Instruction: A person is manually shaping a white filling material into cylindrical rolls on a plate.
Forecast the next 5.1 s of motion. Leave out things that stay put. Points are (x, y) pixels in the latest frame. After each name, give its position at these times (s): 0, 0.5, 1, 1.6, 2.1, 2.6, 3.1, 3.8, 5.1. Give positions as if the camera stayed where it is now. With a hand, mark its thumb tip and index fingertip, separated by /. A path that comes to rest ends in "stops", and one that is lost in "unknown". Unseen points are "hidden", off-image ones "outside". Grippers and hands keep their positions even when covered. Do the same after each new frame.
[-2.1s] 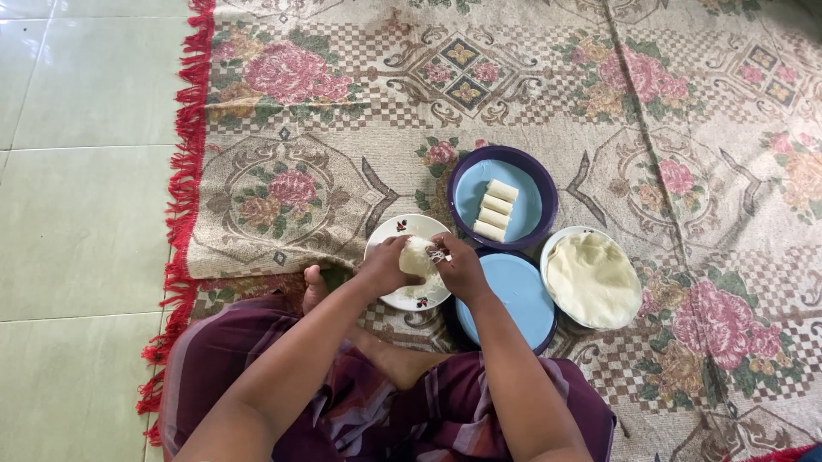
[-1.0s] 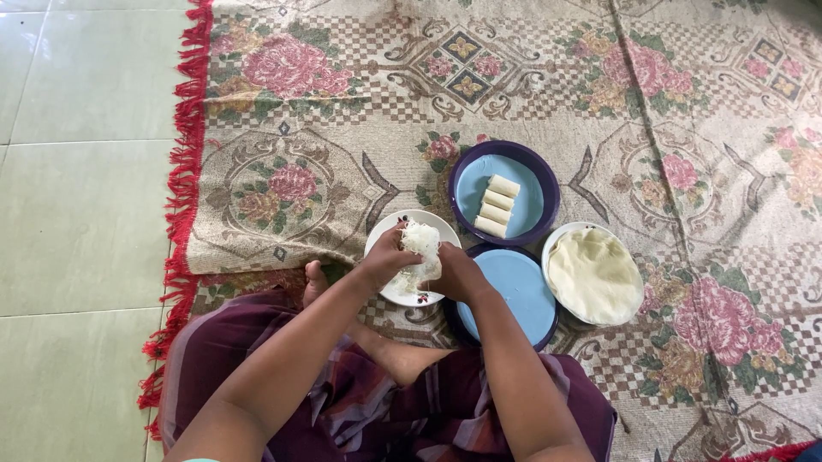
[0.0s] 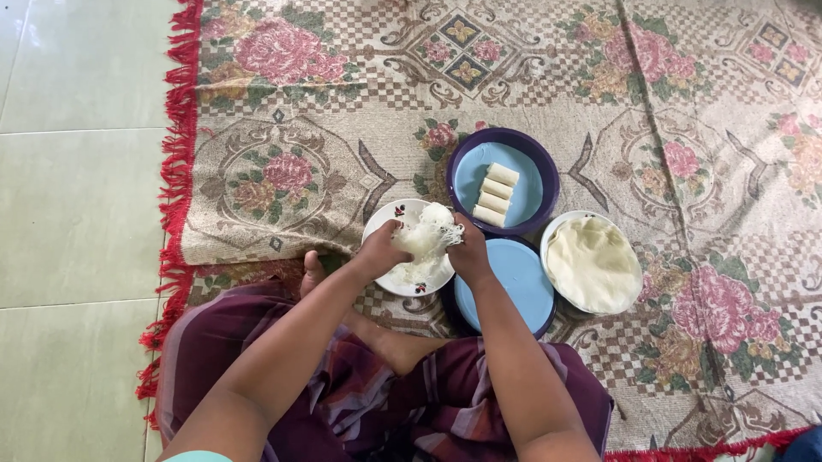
white shredded noodle filling: (429, 234) (430, 234) (433, 235) (427, 231) (417, 239) (411, 244) (421, 236) (417, 244) (412, 245)
left hand: (411, 260)/(402, 228) (420, 270)/(410, 225) (431, 267)/(419, 242) (405, 249)/(400, 236) (402, 248)/(402, 234) (402, 243)/(401, 229) (411, 247)/(416, 230) (409, 259)/(404, 235) (387, 265)/(406, 241)
right hand: (446, 236)/(436, 222) (434, 227)/(431, 223) (441, 232)/(435, 221) (437, 226)/(433, 220) (434, 249)/(434, 235) (433, 264)/(428, 243) (414, 261)/(427, 209) (419, 260)/(427, 235) (415, 271)/(413, 244)

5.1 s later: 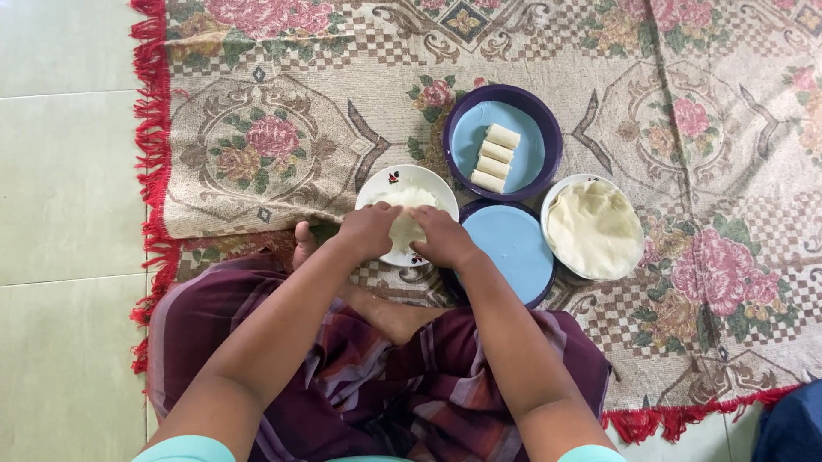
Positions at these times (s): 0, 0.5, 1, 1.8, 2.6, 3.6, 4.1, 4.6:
left hand: (381, 237)/(401, 211) (386, 238)/(399, 217) (384, 234)/(395, 225) (383, 233)/(396, 213) (378, 217)/(389, 209) (374, 218)/(384, 211) (386, 227)/(397, 217) (385, 229)/(400, 198)
right hand: (410, 243)/(408, 214) (409, 244)/(409, 218) (407, 242)/(407, 217) (409, 242)/(411, 215) (424, 219)/(423, 192) (409, 248)/(403, 236) (418, 230)/(413, 205) (417, 232)/(413, 204)

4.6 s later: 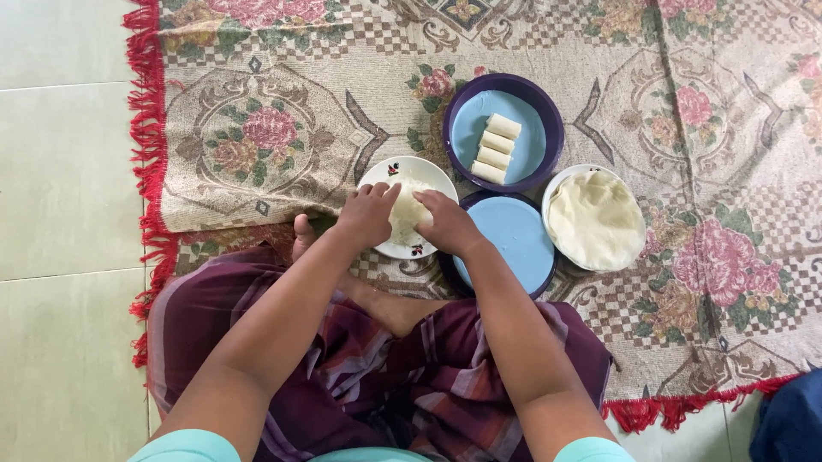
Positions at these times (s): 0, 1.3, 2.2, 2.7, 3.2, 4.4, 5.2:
white shredded noodle filling: (408, 208) (411, 207) (412, 199) (414, 188) (420, 184) (415, 197) (416, 186)
left hand: (383, 221)/(399, 191) (382, 215)/(391, 204) (406, 200)/(407, 186) (411, 187)/(411, 172) (415, 180)/(412, 164) (405, 196)/(407, 195) (407, 212)/(408, 182)
right hand: (416, 225)/(411, 196) (414, 240)/(411, 227) (411, 207)/(418, 205) (423, 188)/(424, 190) (432, 183)/(428, 185) (411, 205)/(412, 190) (430, 182)/(423, 180)

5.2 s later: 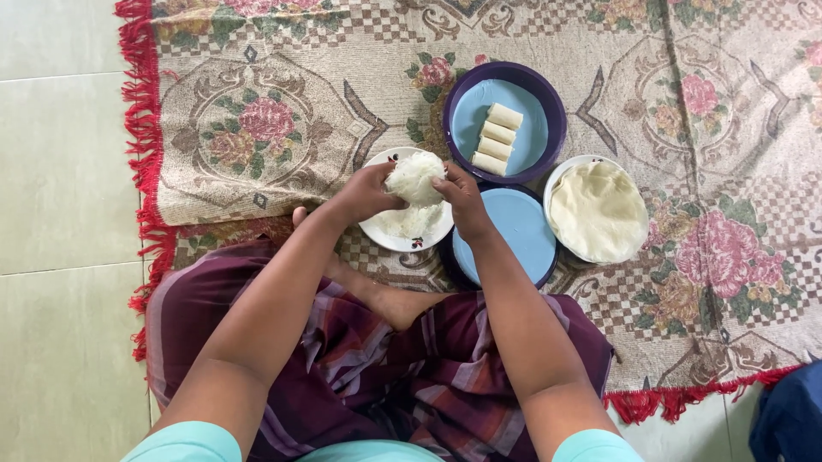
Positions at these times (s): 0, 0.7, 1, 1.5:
right hand: (430, 177)/(424, 175) (425, 199)/(422, 169) (417, 213)/(421, 179) (426, 194)/(424, 199)

